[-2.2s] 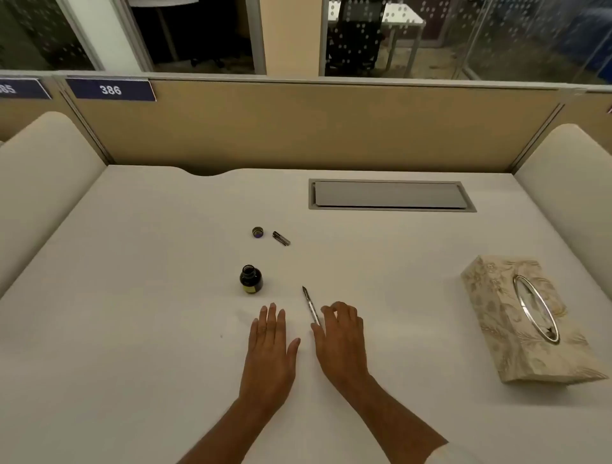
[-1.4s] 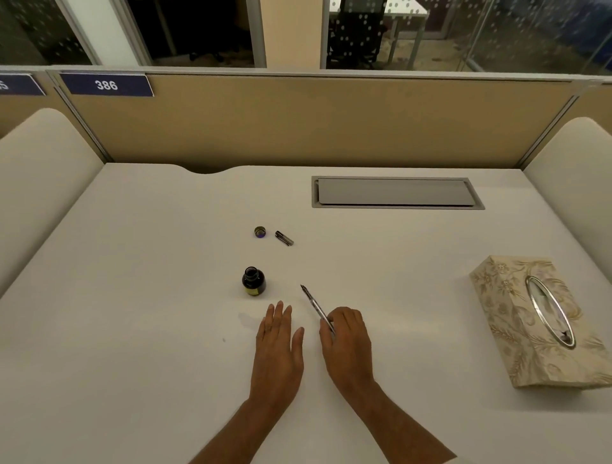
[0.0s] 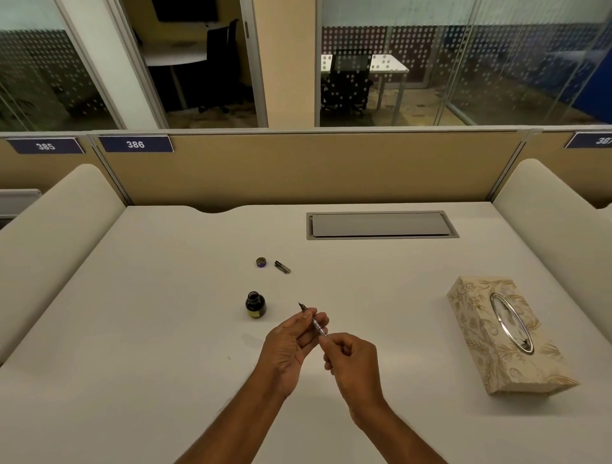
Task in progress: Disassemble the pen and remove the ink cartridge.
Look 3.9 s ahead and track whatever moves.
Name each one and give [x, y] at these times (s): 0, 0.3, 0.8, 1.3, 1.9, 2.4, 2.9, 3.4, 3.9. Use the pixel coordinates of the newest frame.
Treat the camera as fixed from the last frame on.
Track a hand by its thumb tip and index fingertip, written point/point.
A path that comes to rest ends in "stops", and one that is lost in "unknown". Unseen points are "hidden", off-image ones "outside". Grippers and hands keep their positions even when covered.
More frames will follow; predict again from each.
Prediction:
silver pen barrel: [323, 335] [334, 353] [335, 353] [337, 352] [336, 350] [336, 349] [336, 351] [339, 361] [341, 371]
right hand: [324, 335]/[319, 348] [329, 336]/[318, 345] [325, 343]/[324, 343] [331, 340]/[327, 342] [329, 338]/[326, 343] [329, 343]/[328, 341] [328, 341]/[325, 345] [328, 353]/[324, 350] [331, 359]/[327, 358]

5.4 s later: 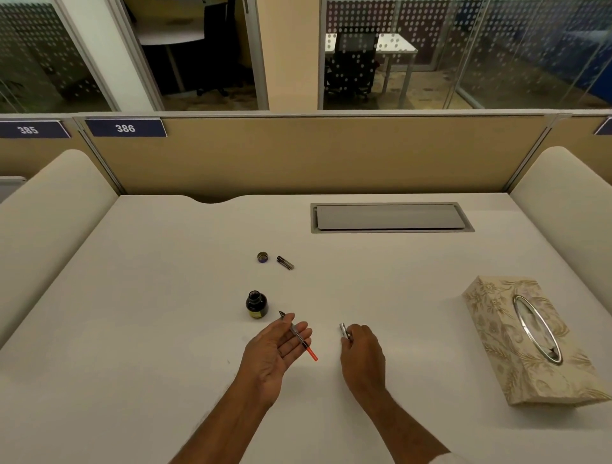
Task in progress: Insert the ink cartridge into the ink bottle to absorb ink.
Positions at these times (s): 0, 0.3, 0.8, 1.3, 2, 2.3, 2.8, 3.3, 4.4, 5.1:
fountain pen nib section with red-tipped ink cartridge: [297, 334] [297, 334] [295, 335] [289, 335] [274, 324] [275, 313] [268, 299] [260, 295] [255, 292] [255, 291]
left hand: [293, 321]/[297, 319] [294, 320]/[297, 318] [291, 321]/[295, 319] [284, 321]/[289, 319] [269, 313]/[277, 310] [269, 304]/[277, 303] [264, 295]/[276, 294] [260, 295]/[271, 291] [258, 292]/[269, 287] [258, 293]/[267, 287]
right hand: [347, 338]/[346, 340] [345, 341]/[347, 342] [341, 340]/[349, 339] [335, 334]/[344, 330] [290, 337]/[286, 358] [290, 322]/[287, 341] [281, 305]/[281, 318] [271, 297]/[269, 302] [266, 291]/[263, 288] [265, 290]/[263, 294]

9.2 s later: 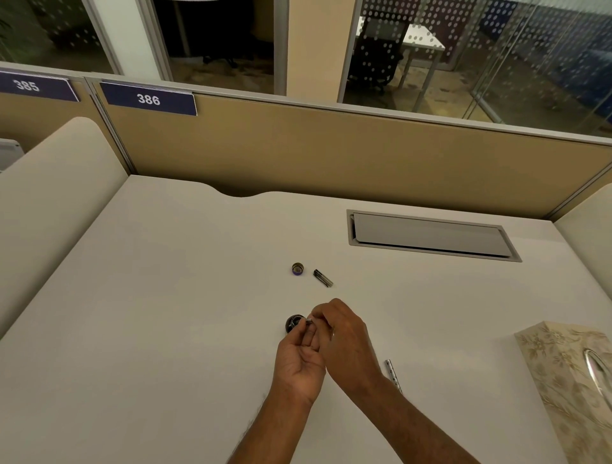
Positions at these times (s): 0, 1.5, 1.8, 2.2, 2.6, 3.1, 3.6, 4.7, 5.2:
right hand: [320, 318]/[312, 319] [318, 317]/[310, 320] [318, 318]/[311, 318] [318, 316]/[317, 325] [317, 313]/[322, 329] [318, 319]/[315, 321] [317, 312]/[323, 327] [311, 312]/[315, 325] [317, 318]/[310, 322]

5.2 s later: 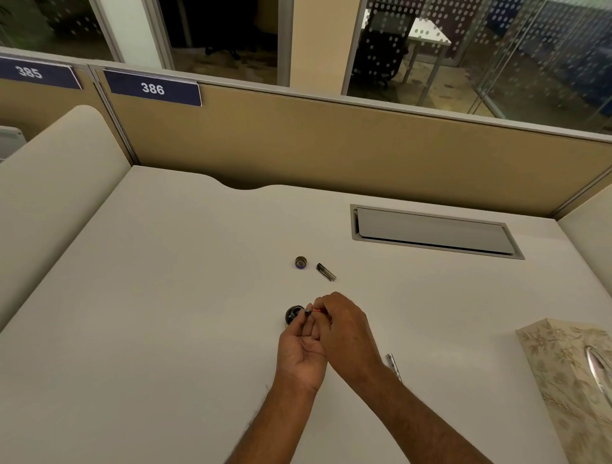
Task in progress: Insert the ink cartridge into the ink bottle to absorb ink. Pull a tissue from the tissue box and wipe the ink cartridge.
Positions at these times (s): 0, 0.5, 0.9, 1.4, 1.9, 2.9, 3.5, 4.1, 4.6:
fountain pen nib section with red-tipped ink cartridge: [308, 313] [306, 314] [307, 314] [309, 313] [310, 314] [323, 322] [345, 333] [419, 366] [444, 388]
left hand: [308, 312]/[319, 304] [308, 313]/[319, 306] [309, 314]/[322, 306] [311, 315]/[320, 309] [311, 314]/[320, 308] [317, 320]/[326, 313] [342, 332]/[345, 324] [418, 365]/[415, 349] [446, 380]/[442, 367]
right hand: [321, 311]/[315, 315] [317, 308]/[315, 315] [318, 309]/[317, 318] [325, 314]/[315, 316] [325, 312]/[317, 314] [343, 335]/[337, 334] [363, 364]/[363, 358] [437, 402]/[437, 396] [512, 431]/[511, 432]

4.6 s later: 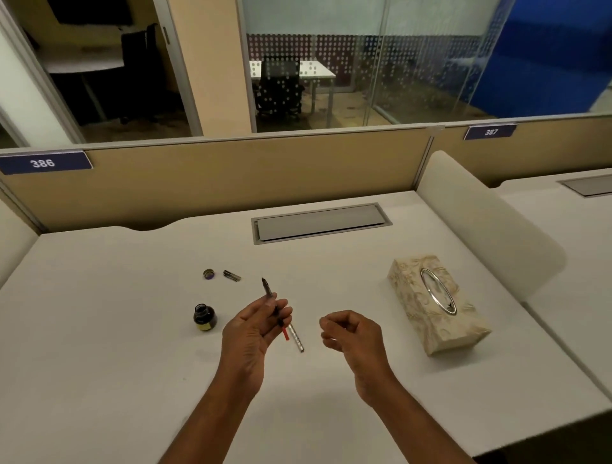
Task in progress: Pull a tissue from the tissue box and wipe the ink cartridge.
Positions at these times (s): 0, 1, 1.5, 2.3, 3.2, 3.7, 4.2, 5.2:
fountain pen nib section with red-tipped ink cartridge: [276, 311] [393, 311] [417, 305] [430, 300] [429, 301] [424, 303] [424, 303] [404, 303]
white tissue: [438, 290] [438, 290] [438, 290] [436, 289] [439, 296] [436, 300] [424, 292] [394, 271]
left hand: [273, 304]/[276, 299] [392, 300]/[395, 301] [415, 296]/[421, 296] [432, 289]/[435, 293] [427, 289]/[433, 290] [424, 293]/[430, 293] [425, 296]/[430, 295] [402, 290]/[409, 293]
right hand: [323, 323]/[324, 325] [441, 293]/[443, 291] [434, 281]/[433, 280] [438, 287]/[430, 282] [442, 282]/[433, 282] [438, 285]/[428, 279] [435, 295]/[431, 284] [405, 270]/[393, 258]

